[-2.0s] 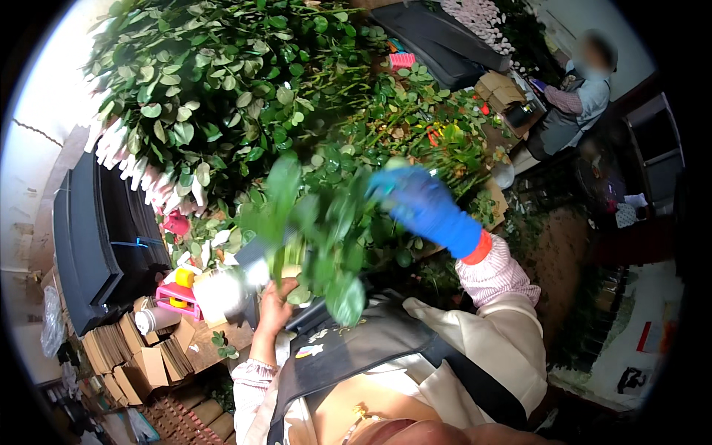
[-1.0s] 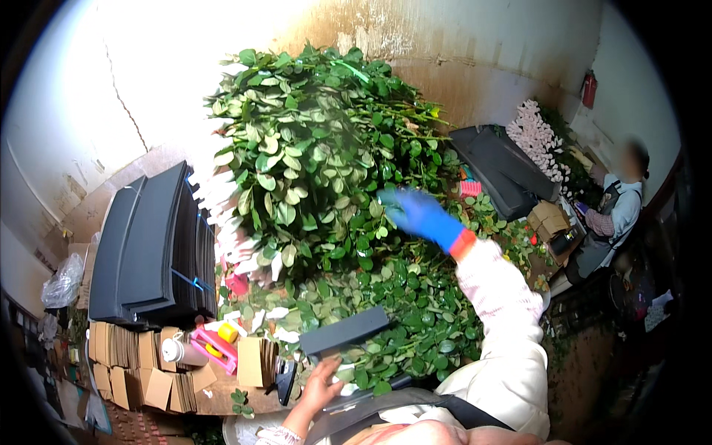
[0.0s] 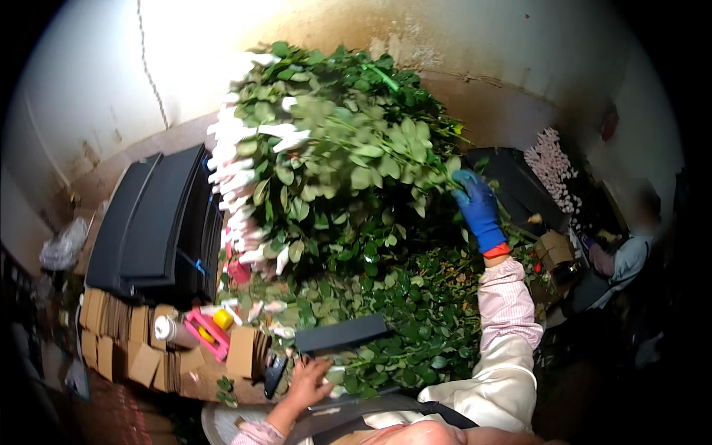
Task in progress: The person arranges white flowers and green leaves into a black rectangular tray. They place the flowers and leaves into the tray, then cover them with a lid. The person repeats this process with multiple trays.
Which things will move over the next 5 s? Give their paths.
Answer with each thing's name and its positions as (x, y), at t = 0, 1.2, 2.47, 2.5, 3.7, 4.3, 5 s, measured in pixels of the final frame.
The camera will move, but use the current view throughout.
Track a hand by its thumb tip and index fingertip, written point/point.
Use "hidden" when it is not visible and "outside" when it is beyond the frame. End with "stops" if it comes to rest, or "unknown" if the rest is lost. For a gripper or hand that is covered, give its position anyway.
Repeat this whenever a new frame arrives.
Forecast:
bunch of leafy roses: (373, 154) (358, 297) stops
leafy rose stem: hidden (356, 343) (391, 357) (391, 357) hidden hidden hidden
leafy rose stem: hidden (398, 298) (359, 267) (359, 284) (374, 346) (389, 344) (388, 347)
white mesh bud sleeve: hidden hidden (279, 286) (285, 295) (317, 360) (315, 360) (308, 373)
left hand: (331, 385)/(331, 363) (328, 371)/(322, 356) (328, 368)/(319, 354) (329, 368)/(321, 354) (306, 368)/(309, 364) (299, 359)/(304, 367) (316, 366)/(318, 373)
right hand: (456, 190)/(458, 174) (466, 296)/(460, 289) (421, 264)/(415, 250) (429, 273)/(422, 259) (349, 354)/(356, 348) (350, 355)/(357, 347) (350, 364)/(355, 346)

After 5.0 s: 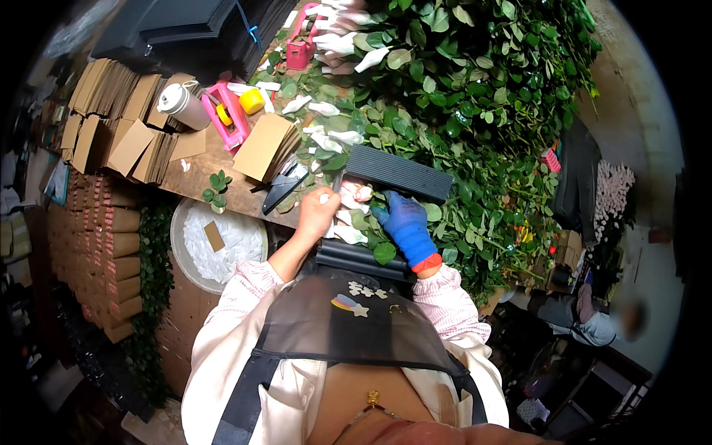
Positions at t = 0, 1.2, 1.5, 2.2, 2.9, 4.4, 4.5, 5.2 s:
white mesh bud sleeve: (325, 199) (328, 214) (335, 211) (266, 197) hidden hidden hidden hidden
left hand: (338, 196)/(335, 204) (344, 214)/(338, 218) (354, 215)/(345, 210) (279, 192)/(275, 196) (339, 226)/(333, 237) (347, 240)/(338, 196) (347, 240)/(338, 196) (352, 226)/(344, 195)
right hand: (373, 210)/(386, 193) (378, 227)/(389, 192) (378, 224)/(388, 190) (375, 227)/(386, 193) (365, 241)/(375, 230) (369, 235)/(374, 223) (368, 232)/(373, 218) (367, 216)/(372, 208)

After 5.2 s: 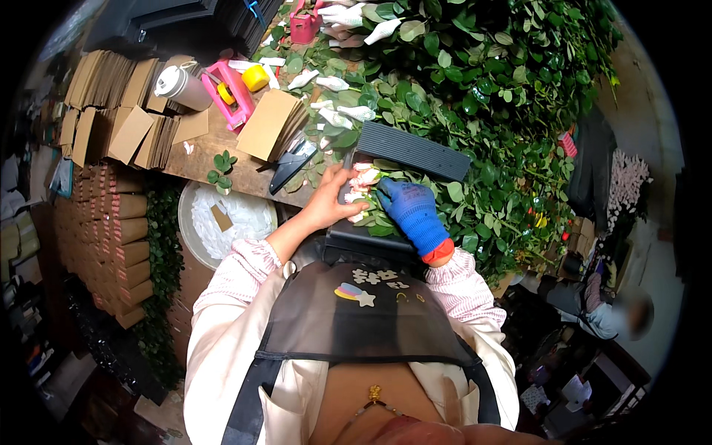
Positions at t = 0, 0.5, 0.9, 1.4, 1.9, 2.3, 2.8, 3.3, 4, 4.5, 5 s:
black corrugated wrapping sheet: (393, 191) (393, 191) (393, 191) (393, 191) (393, 191) (393, 191) (379, 240) (391, 186) (394, 188) (400, 187) (400, 187)
brown cardboard piece: (266, 125) (266, 125) (266, 125) (266, 125) (266, 125) (266, 125) (266, 125) (266, 125) (266, 125) (270, 125) (379, 198)
left hand: (364, 207)/(355, 174) (363, 193)/(357, 178) (364, 188)/(356, 163) (363, 179)/(359, 166) (363, 182)/(356, 169) (364, 185)/(355, 170) (361, 175)/(352, 158) (331, 157)/(332, 151) (379, 209)/(399, 174) (395, 209)/(405, 181) (393, 212)/(404, 191)
right hand: (379, 196)/(384, 187) (377, 191)/(386, 174) (377, 182)/(384, 174) (371, 174)/(384, 170) (371, 177)/(376, 171) (380, 195)/(380, 188) (417, 276)/(416, 273) (386, 221)/(392, 197) (378, 217)/(387, 206) (284, 132)/(272, 122) (389, 194)/(392, 186)

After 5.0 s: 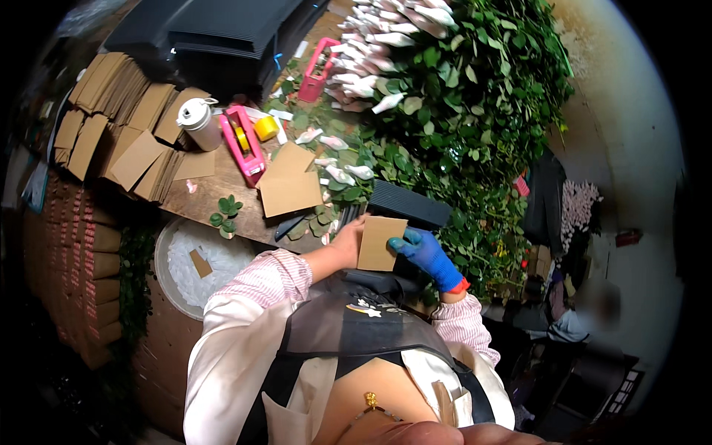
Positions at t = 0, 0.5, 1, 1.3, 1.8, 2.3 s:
leafy rose stem: hidden hidden (419, 187) (405, 172) (426, 272) (416, 272)
left hand: (384, 256)/(392, 239) (350, 240)/(362, 231) (357, 250)/(362, 243) (356, 250)/(361, 243) (353, 270)/(367, 227) (353, 269)/(358, 255)
right hand: (390, 240)/(389, 234) (373, 236)/(380, 244) (453, 192)/(455, 180) (444, 187)/(443, 176) (450, 280)/(444, 270) (428, 207)/(426, 202)

